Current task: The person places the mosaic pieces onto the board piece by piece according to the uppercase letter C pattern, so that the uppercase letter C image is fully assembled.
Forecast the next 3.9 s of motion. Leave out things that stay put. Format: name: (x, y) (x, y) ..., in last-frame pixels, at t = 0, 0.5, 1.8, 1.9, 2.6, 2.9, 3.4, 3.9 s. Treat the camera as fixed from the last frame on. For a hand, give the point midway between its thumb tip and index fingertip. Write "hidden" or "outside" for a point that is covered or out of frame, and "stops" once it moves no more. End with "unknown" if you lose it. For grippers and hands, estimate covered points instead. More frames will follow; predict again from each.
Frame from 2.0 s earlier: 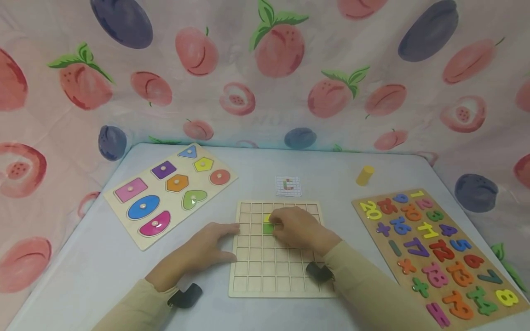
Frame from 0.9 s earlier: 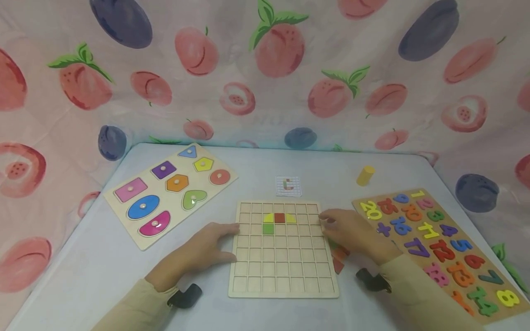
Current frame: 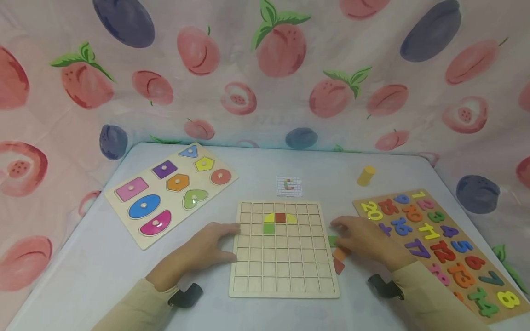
green square tile: (334, 242) (334, 242) (333, 236) (333, 236) (333, 233) (333, 231) (330, 229) (311, 228)
right hand: (334, 233) (334, 233) (334, 230) (334, 230) (335, 232) (335, 230) (333, 227) (314, 227)

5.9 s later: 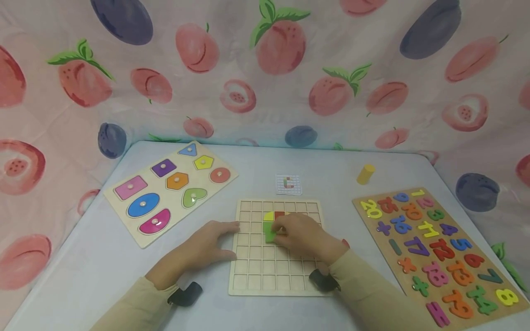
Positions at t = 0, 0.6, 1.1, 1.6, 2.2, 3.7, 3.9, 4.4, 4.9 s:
right hand: (275, 236) (274, 237) (273, 237) (272, 237) (288, 231) (343, 238) stops

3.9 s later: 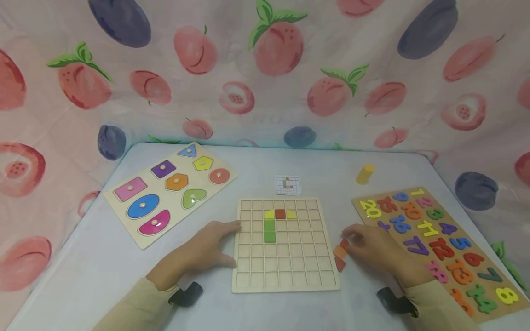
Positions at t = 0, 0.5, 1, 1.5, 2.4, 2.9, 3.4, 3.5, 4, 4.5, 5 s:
red quarter-circle tile: (344, 244) (345, 243) (345, 239) (345, 236) (340, 229) (337, 227) stops
right hand: (345, 240) (345, 240) (345, 237) (345, 234) (341, 228) (336, 226) (338, 225) (338, 225) (333, 226) (338, 226) (339, 225)

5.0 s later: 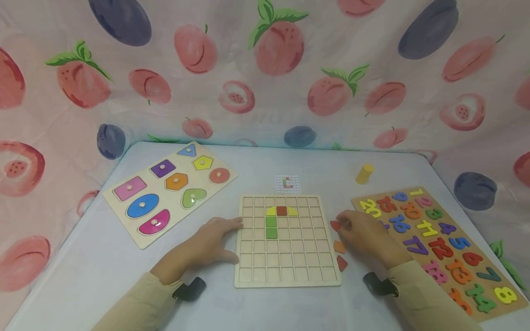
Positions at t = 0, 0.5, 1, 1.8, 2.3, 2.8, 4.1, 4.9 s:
red quarter-circle tile: (335, 225) (320, 227) (301, 233) (277, 241) (274, 245) stops
right hand: (338, 224) (322, 225) (303, 231) (279, 239) (278, 243) (276, 243) (296, 238) (322, 239)

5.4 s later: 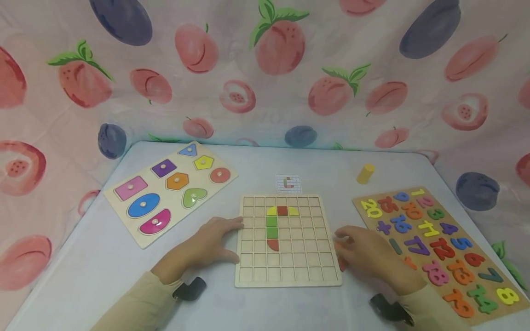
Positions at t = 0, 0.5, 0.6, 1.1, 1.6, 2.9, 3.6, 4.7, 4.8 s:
orange square tile: (340, 246) (341, 246) (341, 246) (341, 245) (342, 244) (320, 238) (307, 236) (290, 242) (289, 243)
right hand: (335, 239) (342, 244) (342, 245) (345, 244) (345, 243) (320, 236) (307, 235) (291, 240) (292, 241)

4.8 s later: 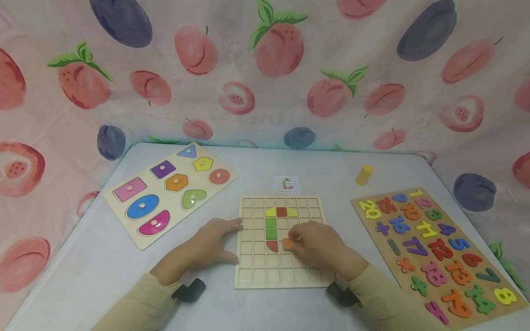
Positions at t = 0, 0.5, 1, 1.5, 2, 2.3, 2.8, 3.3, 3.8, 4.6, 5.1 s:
red quarter-circle tile: (341, 265) (341, 265) (341, 265) (341, 265) (341, 265) (341, 265) (341, 265) (341, 263) (341, 256) (338, 248) (337, 244)
right hand: (291, 242) (289, 242) (287, 243) (289, 242) (312, 241) (325, 243) (336, 251) (339, 257) (339, 257) (336, 249) (335, 242)

